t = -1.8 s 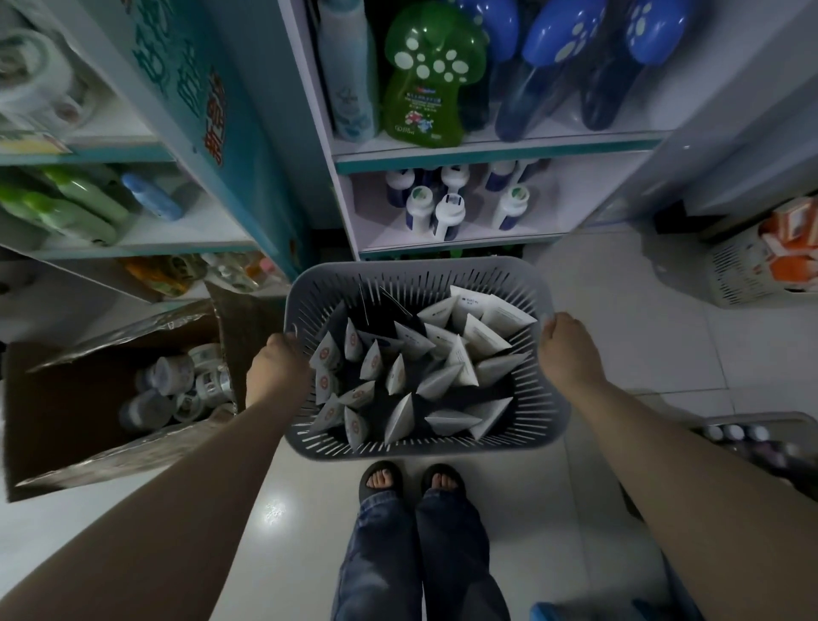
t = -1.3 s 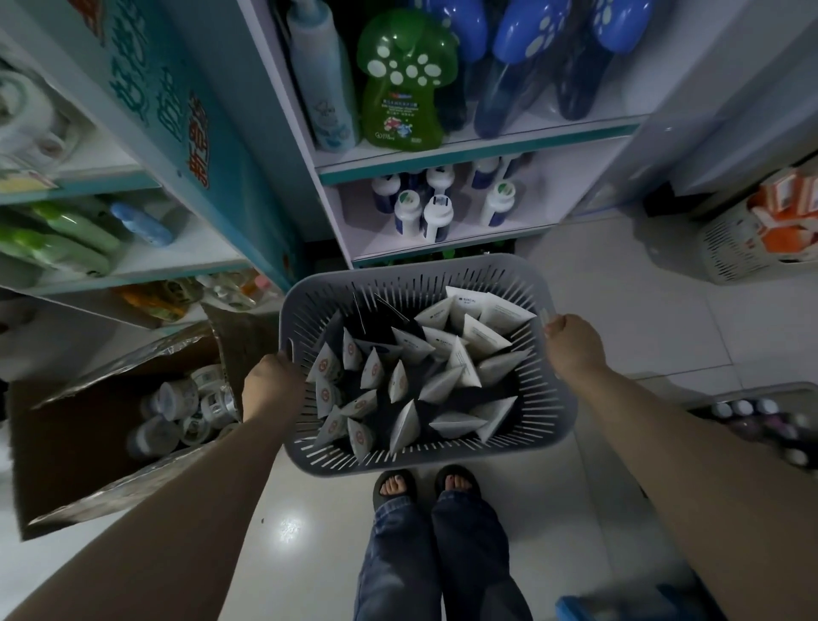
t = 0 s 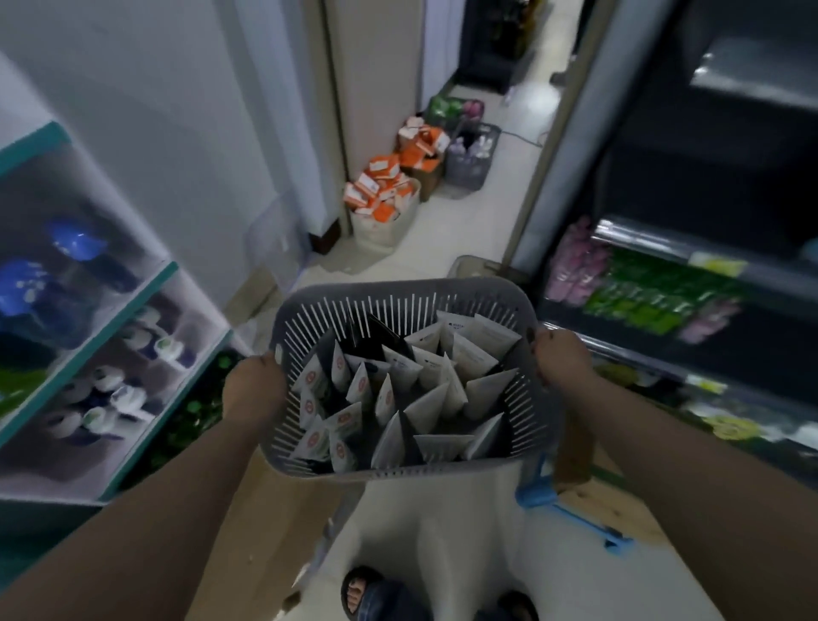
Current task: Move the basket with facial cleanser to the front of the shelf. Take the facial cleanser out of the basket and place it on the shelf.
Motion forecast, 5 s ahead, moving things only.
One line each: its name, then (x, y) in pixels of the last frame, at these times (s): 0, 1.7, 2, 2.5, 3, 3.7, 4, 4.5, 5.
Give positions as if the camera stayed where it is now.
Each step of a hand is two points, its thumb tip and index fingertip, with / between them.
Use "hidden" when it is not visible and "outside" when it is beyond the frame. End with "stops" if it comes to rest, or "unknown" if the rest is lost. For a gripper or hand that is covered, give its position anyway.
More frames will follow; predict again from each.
gray slotted plastic basket: (409, 380) (733, 421) (733, 419) (726, 420) (727, 420) (766, 403) stops
black cleanser tube with red and lime bands: (362, 342) (684, 370) (682, 372) (675, 378) (673, 378) (673, 374) (660, 378) (674, 374) (755, 347)
black cleanser tube with purple and lime bands: (387, 337) (701, 379) (698, 380) (692, 384) (690, 384) (697, 380) (676, 384) (700, 380) (812, 355)
white tube with green leaf print: (309, 376) (649, 385) (650, 384) (646, 387) (646, 389) hidden hidden hidden hidden
white tube with green leaf print: (340, 368) (668, 387) (669, 387) (662, 390) (662, 390) hidden hidden hidden hidden
left hand: (266, 362)/(264, 369) (616, 366)/(602, 383) (624, 365)/(610, 383) (618, 372)/(608, 387) (618, 374)/(606, 387) (665, 365)/(656, 371) (660, 377)/(649, 384) (656, 361)/(652, 368) (734, 327)/(729, 331)
right hand: (542, 330)/(536, 350) outside outside/(817, 465) outside/(810, 464) (817, 452)/(804, 461) (718, 384)/(710, 387) (678, 386)/(675, 390) (710, 376)/(702, 384) outside/(812, 355)

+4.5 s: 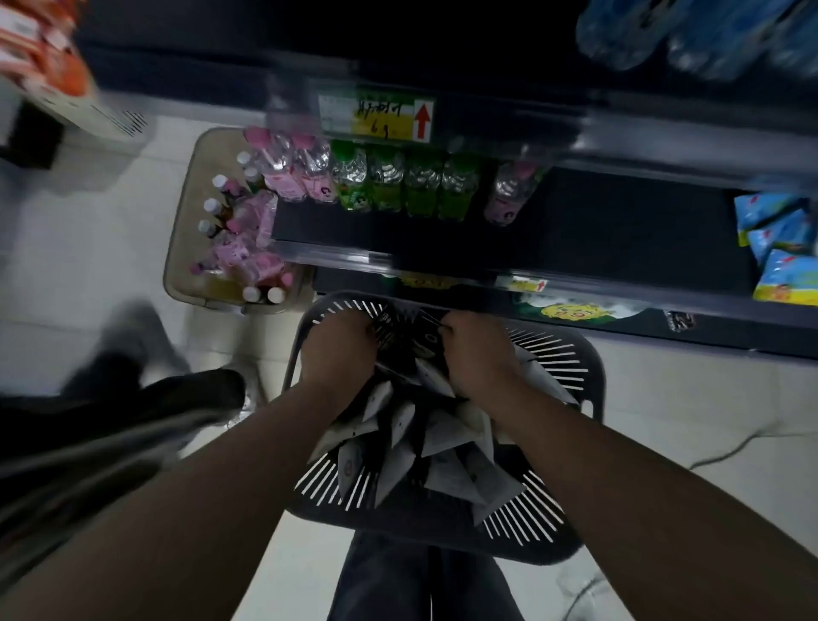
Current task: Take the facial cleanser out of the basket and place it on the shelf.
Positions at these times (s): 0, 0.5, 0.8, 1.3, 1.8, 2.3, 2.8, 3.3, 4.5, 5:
black cleanser tube with red and lime bands: (389, 341) (405, 337) (455, 323) hidden hidden hidden hidden hidden hidden hidden
black cleanser tube with purple and lime bands: (429, 341) (506, 336) (638, 329) hidden hidden hidden hidden hidden hidden hidden
left hand: (358, 325)/(367, 331) (361, 307)/(377, 302) (392, 228)/(398, 249) unknown
right hand: (449, 327)/(443, 339) (545, 301)/(536, 321) (735, 234)/(683, 288) unknown

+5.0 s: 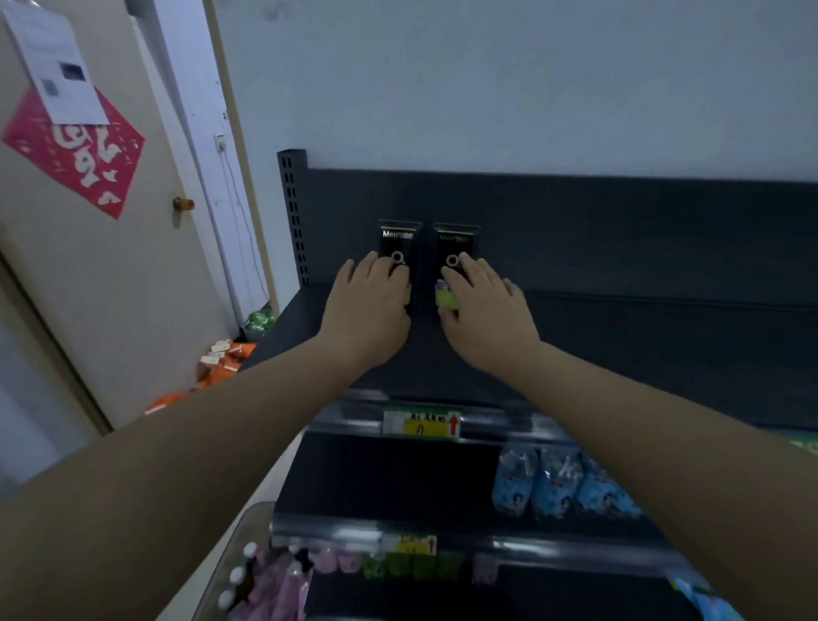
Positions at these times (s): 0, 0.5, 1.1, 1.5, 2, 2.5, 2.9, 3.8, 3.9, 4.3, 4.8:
white and yellow Nivea tube: hidden hidden hidden hidden outside outside outside outside outside (412, 586) (405, 454)
white and yellow Nivea tube: hidden hidden hidden hidden outside outside outside outside outside (485, 617) (491, 492)
left hand: (404, 303)/(404, 263) (391, 488)/(381, 423) outside outside outside outside outside outside outside (400, 566)/(407, 587) (398, 422)/(390, 434)
right hand: (442, 304)/(445, 263) (412, 480)/(403, 414) outside outside outside outside outside outside outside (499, 580)/(503, 605) (500, 436)/(528, 471)

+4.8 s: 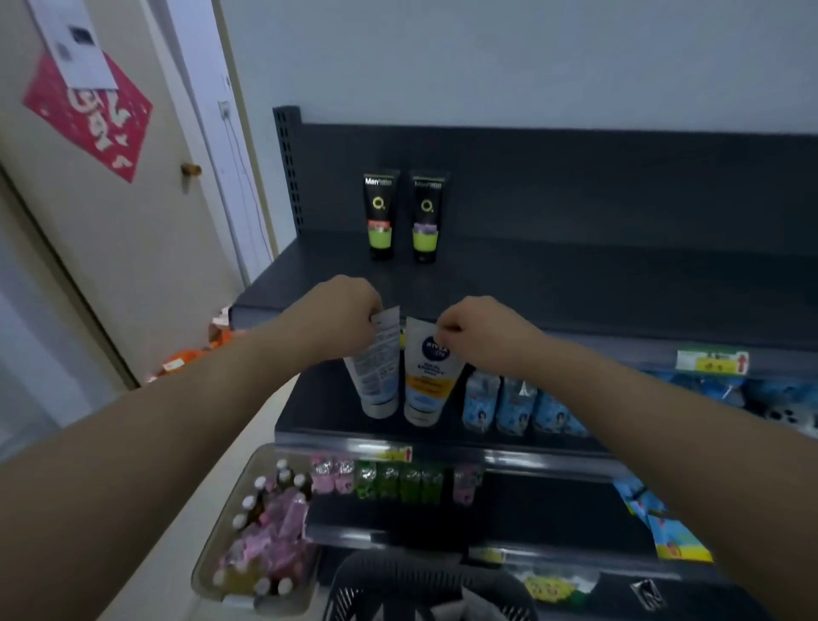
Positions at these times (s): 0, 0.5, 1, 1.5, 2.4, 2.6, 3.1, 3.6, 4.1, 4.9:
white and yellow Nivea tube: (377, 364) (373, 260) (377, 246) (372, 242) (375, 238) (374, 238) (372, 230) stops
white and yellow Nivea tube: (432, 371) (429, 263) (426, 249) (424, 241) stops
left hand: (361, 317)/(356, 328) (361, 204)/(376, 217) (357, 212)/(374, 216) (370, 198)/(364, 211) (365, 200)/(363, 208) (369, 197)/(365, 203) (388, 249)/(384, 212) (392, 385)/(380, 333) (375, 545)/(367, 491) outside/(350, 615)
right hand: (440, 329)/(459, 353) (437, 213)/(437, 232) (432, 212)/(442, 226) (426, 205)/(424, 214) (427, 207)/(419, 205) (431, 201)/(421, 191) (421, 234)/(421, 195) (419, 369)/(416, 319) (411, 518)/(399, 467) outside/(366, 600)

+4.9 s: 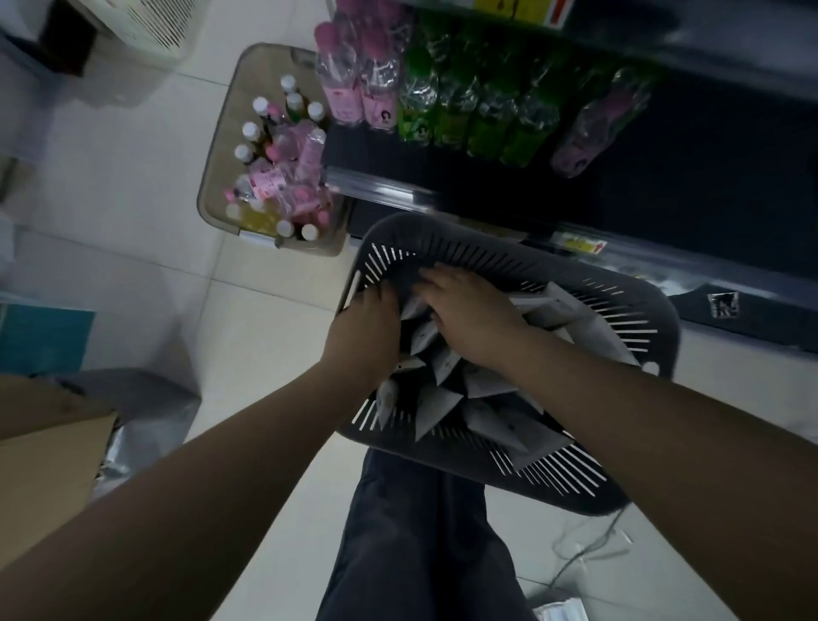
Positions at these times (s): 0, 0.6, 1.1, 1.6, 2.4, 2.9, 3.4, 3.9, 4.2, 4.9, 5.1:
white tube with green leaf print: hidden hidden (448, 272) (656, 198) hidden hidden hidden hidden hidden hidden hidden
white tube with green leaf print: (414, 306) (426, 305) (500, 251) outside hidden hidden hidden hidden hidden hidden hidden
left hand: (385, 325)/(386, 288) (388, 312)/(393, 303) (437, 234)/(447, 229) (746, 29)/(742, 57) unknown
right hand: (437, 312)/(411, 276) (444, 300)/(433, 302) (540, 228)/(520, 232) outside unknown

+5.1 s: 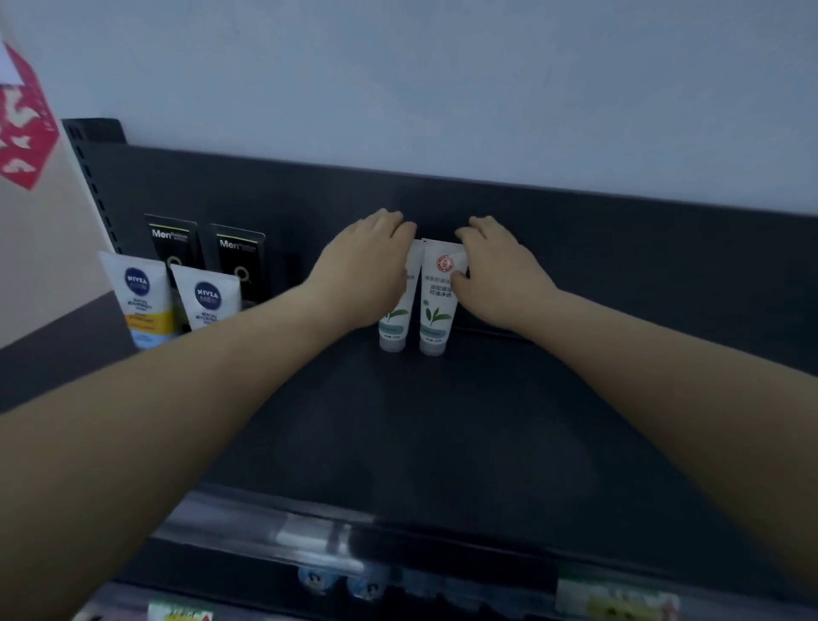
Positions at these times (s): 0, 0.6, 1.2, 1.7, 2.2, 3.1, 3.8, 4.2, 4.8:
left hand: (402, 263)/(408, 226) (405, 462)/(391, 377) outside outside outside outside outside outside outside
right hand: (453, 270)/(461, 229) (445, 467)/(449, 379) outside outside outside outside outside outside outside

